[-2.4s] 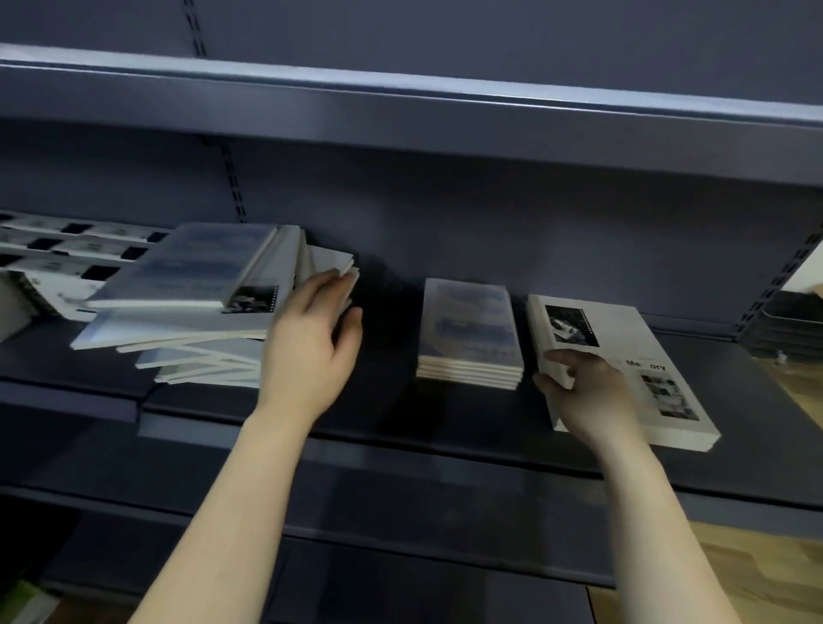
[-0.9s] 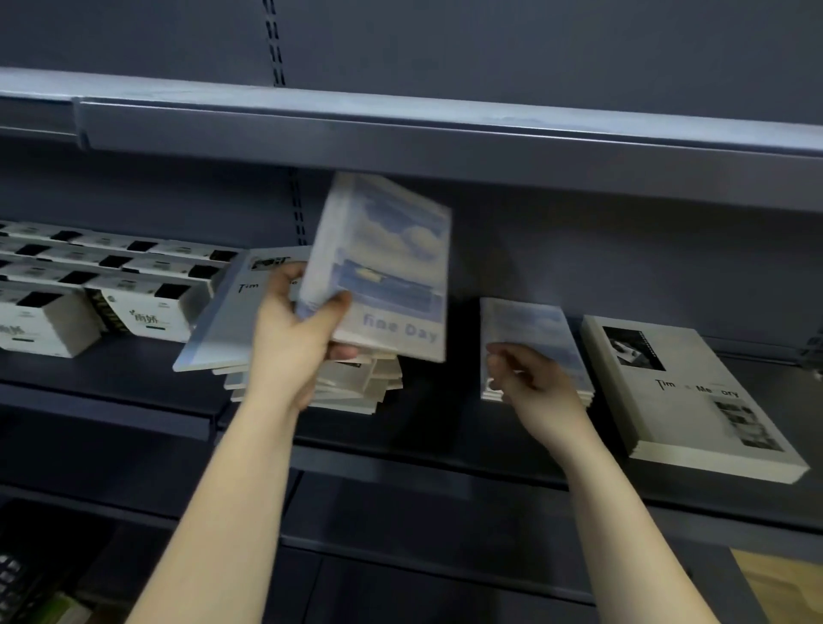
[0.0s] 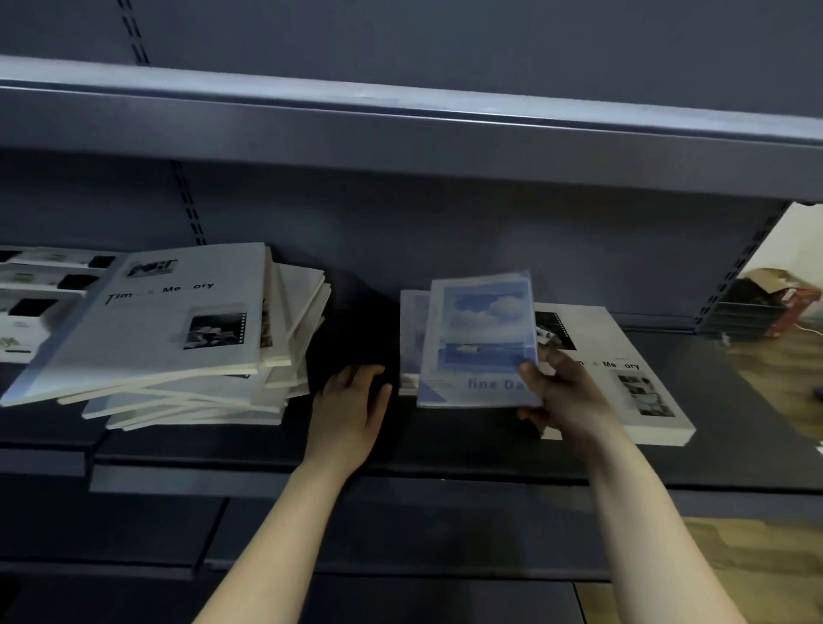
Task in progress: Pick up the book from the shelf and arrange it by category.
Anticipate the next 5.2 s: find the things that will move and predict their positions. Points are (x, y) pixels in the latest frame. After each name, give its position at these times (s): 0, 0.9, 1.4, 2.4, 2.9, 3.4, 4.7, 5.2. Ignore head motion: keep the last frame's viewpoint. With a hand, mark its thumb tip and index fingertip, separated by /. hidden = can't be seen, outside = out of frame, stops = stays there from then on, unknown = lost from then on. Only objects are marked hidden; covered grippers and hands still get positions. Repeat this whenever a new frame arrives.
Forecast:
small blue Fine Day notebook: (478, 341) (448, 328) stops
Time & Memory notebook with blue spine: (161, 316) (161, 316) (161, 316) (161, 316) (161, 316) (161, 316) (215, 311) (373, 310)
left hand: (383, 383)/(379, 366) (382, 390)/(372, 371) (380, 389)/(369, 370) (379, 387)/(375, 372) (369, 346)/(373, 317) (129, 350)/(123, 313) (145, 334)/(94, 316) (318, 343)/(294, 326)
right hand: (517, 361)/(518, 353) (489, 365)/(492, 359) (483, 376)/(490, 371) (483, 381)/(493, 368) (456, 389)/(453, 391) (388, 392)/(381, 392) (383, 390)/(374, 389) (428, 370)/(431, 357)

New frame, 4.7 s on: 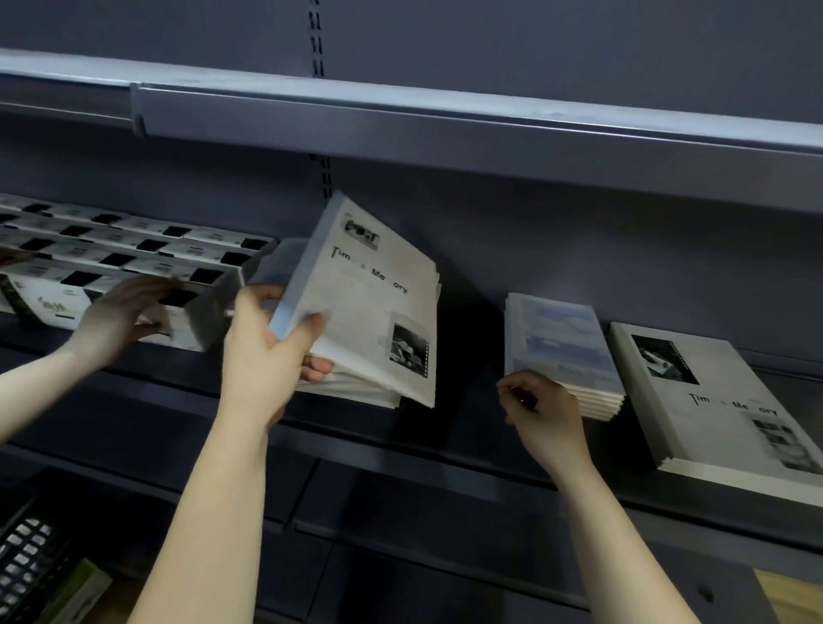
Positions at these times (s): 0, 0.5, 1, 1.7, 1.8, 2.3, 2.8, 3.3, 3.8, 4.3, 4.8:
Time & Memory notebook with blue spine: (366, 299) (505, 314) (626, 329) (736, 390) (735, 398) (715, 392) (709, 396) (718, 396) stops
left hand: (322, 311)/(288, 291) (464, 339)/(449, 321) (595, 380)/(558, 351) (647, 458)/(629, 428) (642, 455)/(627, 423) (640, 455)/(627, 416) (638, 456)/(626, 418) (636, 459)/(625, 420) (637, 459)/(625, 422) (638, 461)/(626, 425) (614, 401)/(609, 379)
right hand: (500, 392)/(494, 390) (559, 380)/(556, 368) (670, 408)/(680, 393) outside outside (803, 442)/(806, 441) (802, 444)/(821, 448) (766, 480)/(807, 445) (759, 475)/(809, 442) (767, 469)/(804, 446) (705, 430)/(704, 419)

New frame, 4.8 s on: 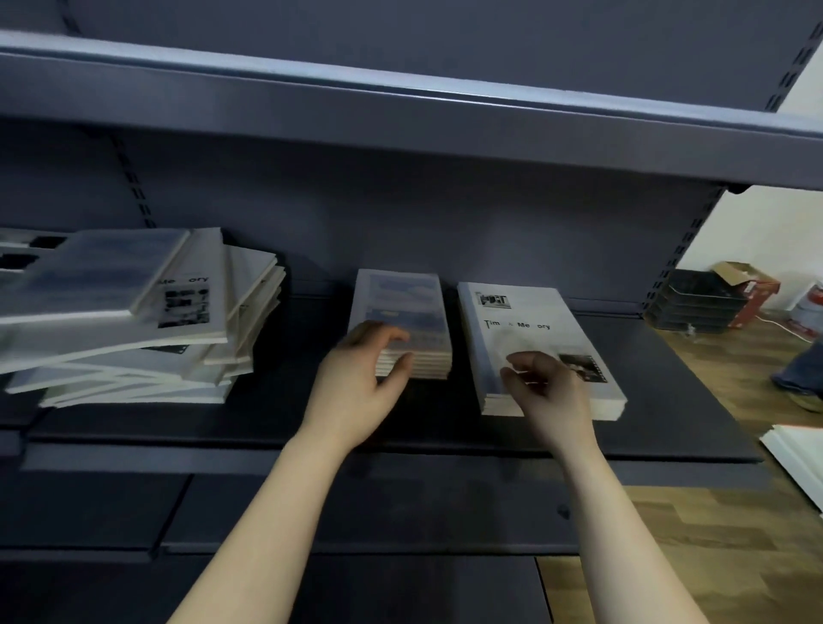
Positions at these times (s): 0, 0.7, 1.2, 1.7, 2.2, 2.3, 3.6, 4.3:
small blue Fine Day notebook: (93, 273) (93, 273) (115, 273) (112, 235) (331, 271) (351, 285) (398, 306) (398, 307)
left hand: (408, 357)/(407, 338) (19, 303)/(23, 291) (26, 292)/(4, 314) (18, 271)/outside (273, 326)/(253, 309) (297, 335)/(278, 319) (333, 364)/(334, 354) (334, 364)/(334, 355)
right hand: (506, 371)/(507, 362) (341, 347)/(335, 337) (309, 355)/(303, 340) (316, 353)/(309, 341) (356, 319)/(355, 315) (372, 340)/(375, 325) (436, 321)/(433, 326) (440, 326)/(441, 342)

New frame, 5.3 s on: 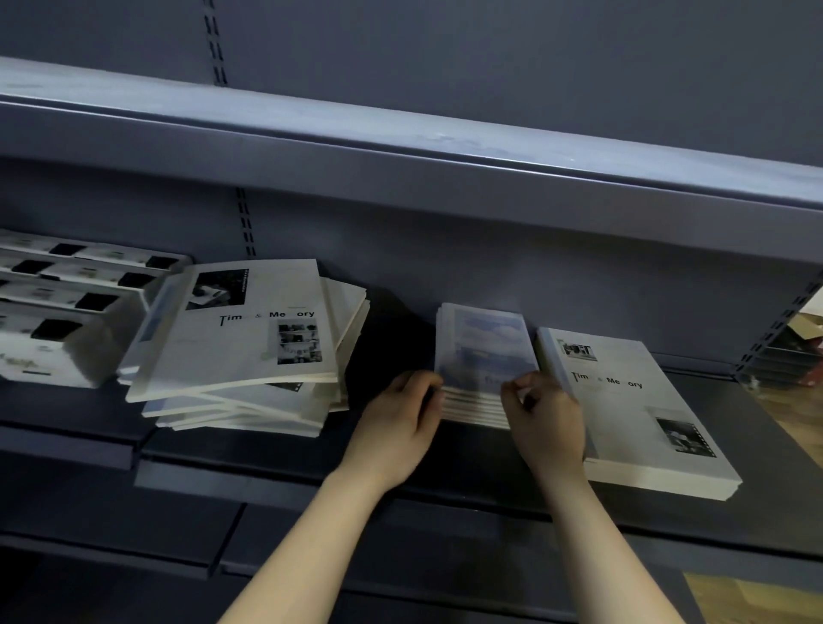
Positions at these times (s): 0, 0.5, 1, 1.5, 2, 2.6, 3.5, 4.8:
Time & Memory notebook with beige spine: (239, 325) (239, 325) (238, 325) (261, 320) (399, 337) (584, 376) (634, 396) (620, 394)
left hand: (440, 394)/(442, 379) (252, 341)/(254, 324) (199, 353)/(151, 365) (203, 347)/(176, 325) (348, 378)/(323, 352) (559, 430)/(523, 402) (558, 455)/(552, 450) (554, 457)/(545, 449)
right hand: (507, 385)/(510, 393) (423, 381)/(425, 392) (405, 390)/(403, 395) (429, 391)/(427, 399) (490, 392)/(483, 398) (651, 445)/(643, 437) (713, 438)/(717, 452) (696, 436)/(720, 460)

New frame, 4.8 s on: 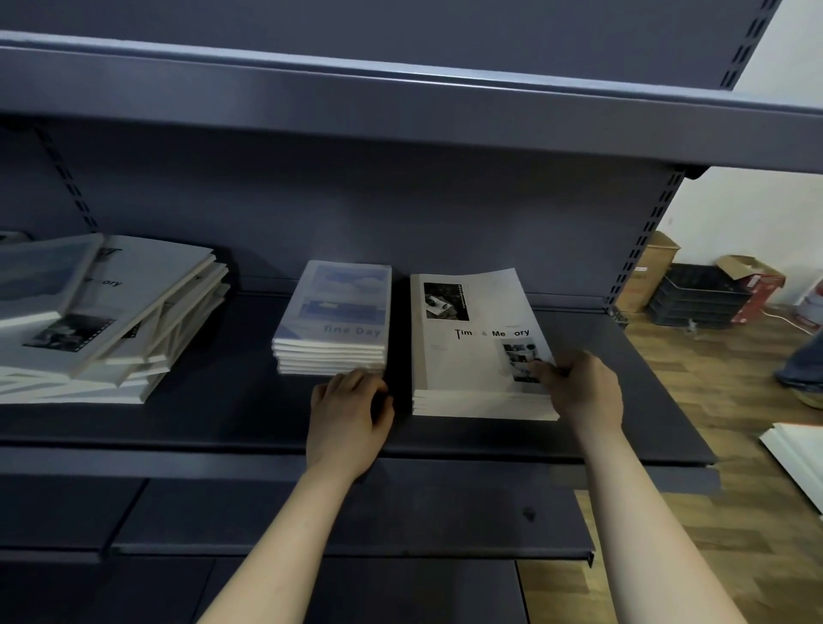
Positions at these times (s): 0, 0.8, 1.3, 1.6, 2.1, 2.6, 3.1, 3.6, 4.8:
small notebook with sky lantern cover: (32, 279) (32, 279) (32, 279) (54, 287) (56, 274) (127, 230) (319, 275) (370, 302) (341, 297)
left hand: (389, 396)/(386, 390) (282, 354)/(284, 345) outside/(9, 317) outside outside outside (237, 328)/(216, 305) (260, 373)/(266, 357) (262, 376)/(260, 357)
right hand: (533, 363)/(554, 382) (419, 369)/(418, 369) (312, 371)/(308, 371) (269, 371)/(266, 369) (256, 379)/(256, 379) (258, 365)/(255, 366) (316, 334)/(323, 314) (391, 332)/(389, 320) (366, 313)/(375, 311)

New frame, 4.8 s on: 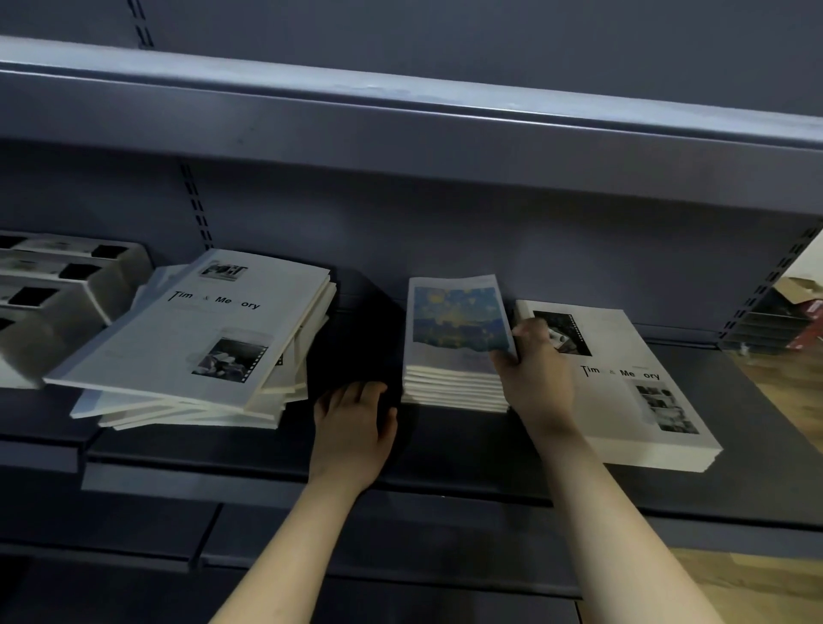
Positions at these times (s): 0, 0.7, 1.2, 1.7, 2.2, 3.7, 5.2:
Time & Memory notebook with pale blue spine: (203, 325) (203, 325) (203, 325) (203, 325) (200, 326) (504, 339) (632, 372)
left hand: (389, 406)/(382, 384) (388, 406)/(383, 385) (391, 409)/(384, 383) (256, 360)/(257, 340) (133, 339)/(98, 354) (416, 391)/(414, 388) (507, 427)/(484, 432)
right hand: (499, 347)/(508, 345) (480, 375)/(495, 362) (491, 373)/(497, 350) (420, 406)/(419, 384) (361, 401)/(364, 388) (565, 406)/(560, 398) (701, 420)/(709, 444)

